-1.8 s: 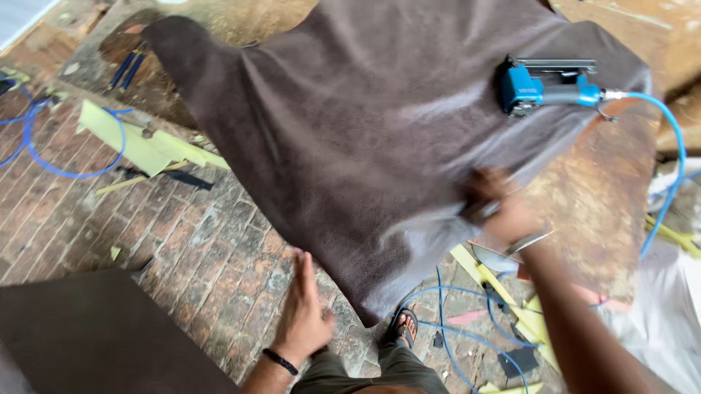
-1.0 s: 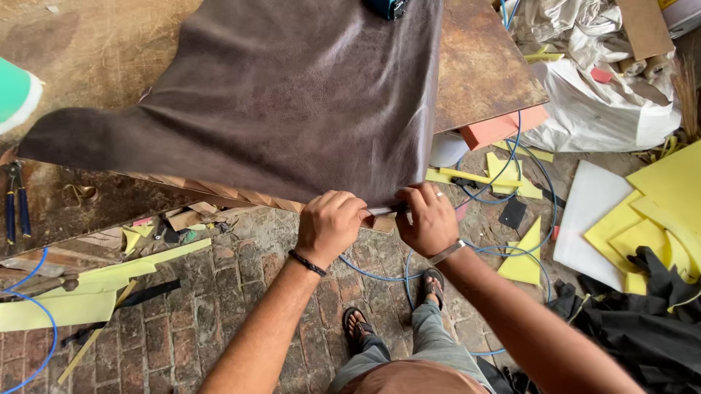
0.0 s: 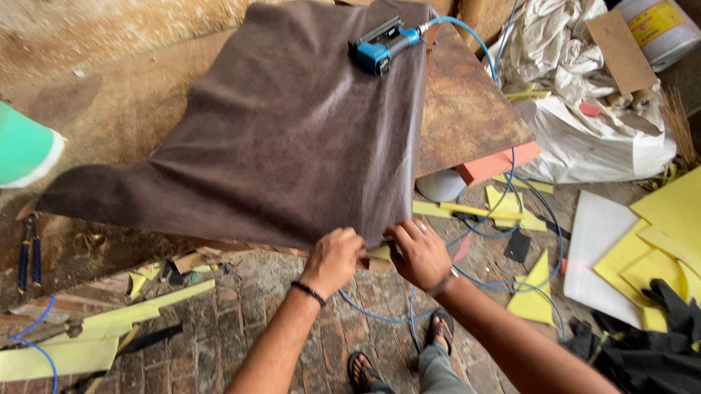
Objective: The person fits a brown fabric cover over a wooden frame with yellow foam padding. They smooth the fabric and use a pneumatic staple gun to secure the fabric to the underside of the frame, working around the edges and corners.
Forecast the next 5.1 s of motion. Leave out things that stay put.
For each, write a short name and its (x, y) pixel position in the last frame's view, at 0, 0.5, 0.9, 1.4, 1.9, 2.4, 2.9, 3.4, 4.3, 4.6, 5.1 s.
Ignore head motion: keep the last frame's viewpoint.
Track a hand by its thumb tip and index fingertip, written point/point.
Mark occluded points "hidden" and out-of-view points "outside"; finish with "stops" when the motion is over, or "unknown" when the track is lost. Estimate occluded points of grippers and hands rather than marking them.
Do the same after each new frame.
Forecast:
blue pneumatic staple gun: (383, 48) (383, 48) (383, 48) (383, 48) (383, 48) (383, 48) (376, 49) (460, 241) (460, 261) (463, 229) (454, 196)
brown fabric cover: (301, 134) (303, 132) (307, 125) (293, 135) (281, 154) (310, 124) (307, 143) (312, 162) (330, 162) (311, 146) (288, 155)
left hand: (358, 252)/(356, 257) (357, 249)/(355, 249) (362, 248)/(364, 246) (364, 253)/(364, 259) (391, 240)/(380, 208) (396, 274)/(382, 235) (411, 270)/(394, 228) (399, 276)/(387, 224) (382, 279)/(396, 217) (416, 275)/(381, 233) (390, 181)/(356, 156)
right hand: (392, 251)/(388, 236) (385, 258)/(384, 249) (392, 256)/(392, 251) (397, 268)/(394, 266) (392, 291)/(391, 286) (400, 147)/(400, 139) (376, 81)/(362, 45) (450, 262)/(445, 254) (449, 286)/(444, 277) (456, 251)/(454, 235) (456, 216)/(461, 201)

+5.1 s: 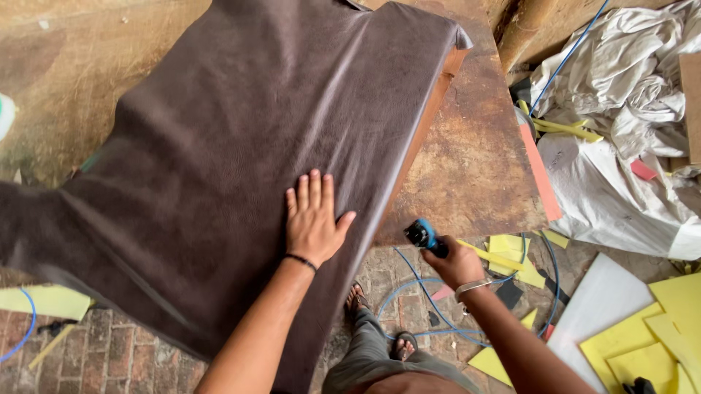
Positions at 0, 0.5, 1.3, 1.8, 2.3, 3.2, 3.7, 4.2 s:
blue pneumatic staple gun: (425, 238) (469, 163) (469, 163) (448, 129) (421, 166) (432, 158) (421, 165) (421, 165)
brown fabric cover: (246, 164) (261, 133) (255, 102) (266, 100) (271, 103) (259, 81) (267, 81) (289, 66)
left hand: (352, 212)/(324, 176) (378, 136)/(365, 103) (376, 150)/(378, 111) (380, 153)/(377, 107) (385, 151)/(381, 105) (411, 87)/(393, 51) (418, 61)/(405, 20) (412, 67)/(419, 22)
right hand: (424, 257)/(438, 240) (412, 165)/(416, 145) (396, 152)/(399, 152) (440, 153)/(451, 124) (412, 173)/(407, 170) (417, 159)/(423, 139) (431, 56)/(414, 68) (416, 125)/(425, 128)

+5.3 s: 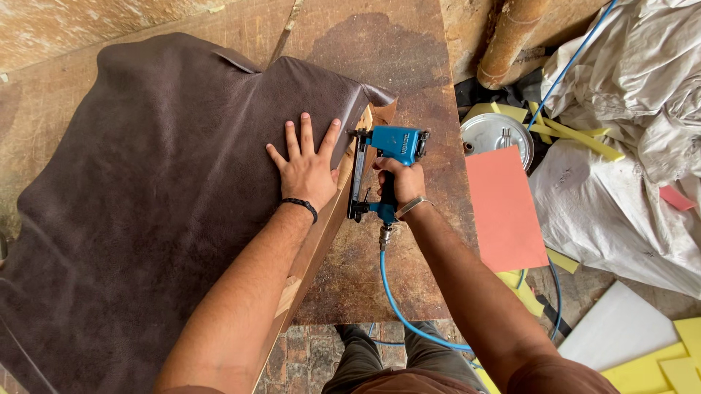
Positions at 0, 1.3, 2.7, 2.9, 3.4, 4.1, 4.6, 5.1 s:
blue pneumatic staple gun: (383, 164) (313, 291) (91, 195) (55, 197) (24, 267) stops
brown fabric cover: (159, 208) (135, 294) (102, 191) (86, 195) (38, 289) (51, 295) (37, 299) (43, 297)
left hand: (336, 173)/(336, 121) (276, 289)/(245, 259) outside outside (5, 285)/(6, 286) (23, 289)/(22, 288) outside (15, 281)/(6, 275)
right hand: (380, 162)/(377, 167) (304, 297)/(308, 289) (92, 220)/(96, 185) (59, 232)/(52, 195) outside/(16, 300) (18, 298)/(24, 303) (17, 304)/(19, 308) (19, 306)/(26, 310)

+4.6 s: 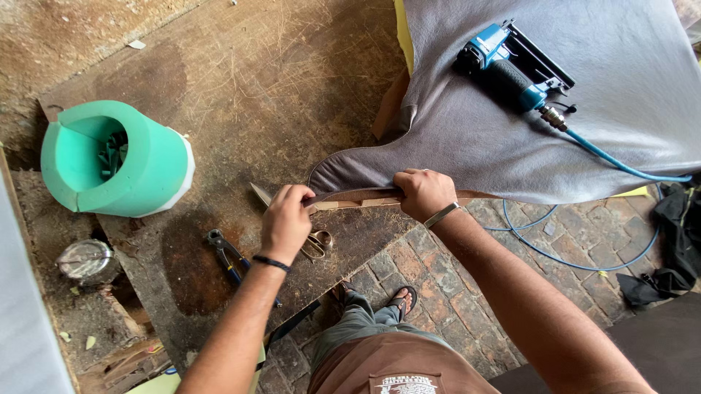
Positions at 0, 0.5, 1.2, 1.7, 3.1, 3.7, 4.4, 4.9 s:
blue pneumatic staple gun: (513, 68) (513, 68) (513, 68) (513, 68) (558, 70) (498, 182) (549, 160) (538, 142)
brown fabric cover: (537, 93) (515, 105) (540, 102) (538, 97) (579, 53) (569, 66) (566, 83) (535, 113)
left hand: (308, 201)/(310, 195) (329, 200)/(317, 198) (325, 155)/(319, 158) (411, 161)/(420, 127) (428, 157)/(454, 107) (425, 152)/(452, 104) (413, 141)/(407, 103) (365, 162)/(370, 140)
right hand: (396, 191)/(404, 191) (392, 195)/(405, 193) (404, 184)/(413, 190) (411, 203)/(414, 202) (512, 97)/(540, 62) (464, 201)/(462, 176) (489, 175)/(492, 148) (378, 227)/(380, 222)

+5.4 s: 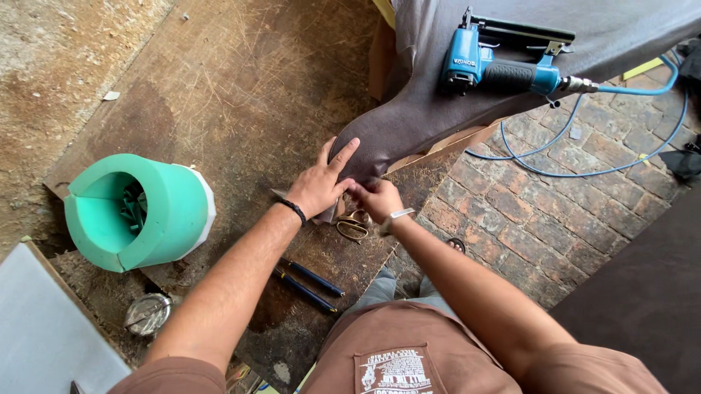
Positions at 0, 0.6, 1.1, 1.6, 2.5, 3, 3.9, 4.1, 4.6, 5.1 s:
blue pneumatic staple gun: (501, 58) (484, 84) (391, 213) (398, 214) (437, 196) (471, 188) outside outside outside outside
brown fabric cover: (515, 38) (517, 38) (502, 48) (516, 54) (487, 51) (485, 48) outside outside outside outside
left hand: (352, 183)/(354, 139) (346, 184)/(349, 138) (346, 185)/(352, 140) (332, 194)/(358, 140) (366, 172)/(397, 120) (417, 143)/(426, 104) (467, 77)/(457, 38) (485, 60)/(476, 15) outside outside
right hand: (353, 186)/(357, 194) (471, 124)/(491, 55) (401, 214)/(386, 193) (406, 224)/(394, 199) (432, 214)/(423, 184) (462, 209)/(456, 176) (601, 42)/outside outside outside (481, 31)/(474, 44)

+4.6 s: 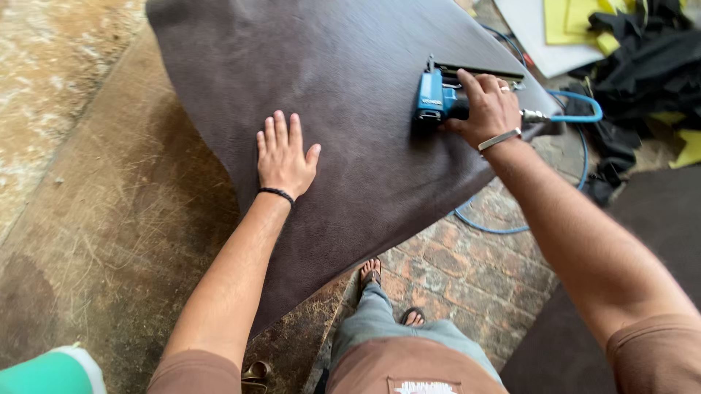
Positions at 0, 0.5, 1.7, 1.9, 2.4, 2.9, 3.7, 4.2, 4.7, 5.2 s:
blue pneumatic staple gun: (457, 96) (421, 71) (412, 75) (409, 128) (377, 224) (379, 230) (490, 164) (494, 165) (461, 175) (462, 177)
brown fabric cover: (334, 115) (317, 98) (320, 105) (319, 107) (322, 108) (328, 89) (329, 79) (342, 80) (338, 71) (337, 86)
left hand: (318, 144)/(293, 112) (338, 166)/(328, 133) (339, 206)/(347, 149) (339, 202)/(346, 148) (325, 195)/(353, 151) (338, 169)/(332, 138) (446, 151)/(454, 118) (461, 151)/(477, 143) (437, 144)/(474, 112) (422, 143)/(426, 103)
right hand: (445, 124)/(462, 74) (368, 206)/(365, 215) (405, 108)/(419, 43) (402, 155)/(414, 128) (389, 242)/(373, 212) (390, 241)/(382, 219) (473, 159)/(477, 159) (472, 178)/(479, 184) (453, 184)/(450, 184) (453, 187)/(448, 179)

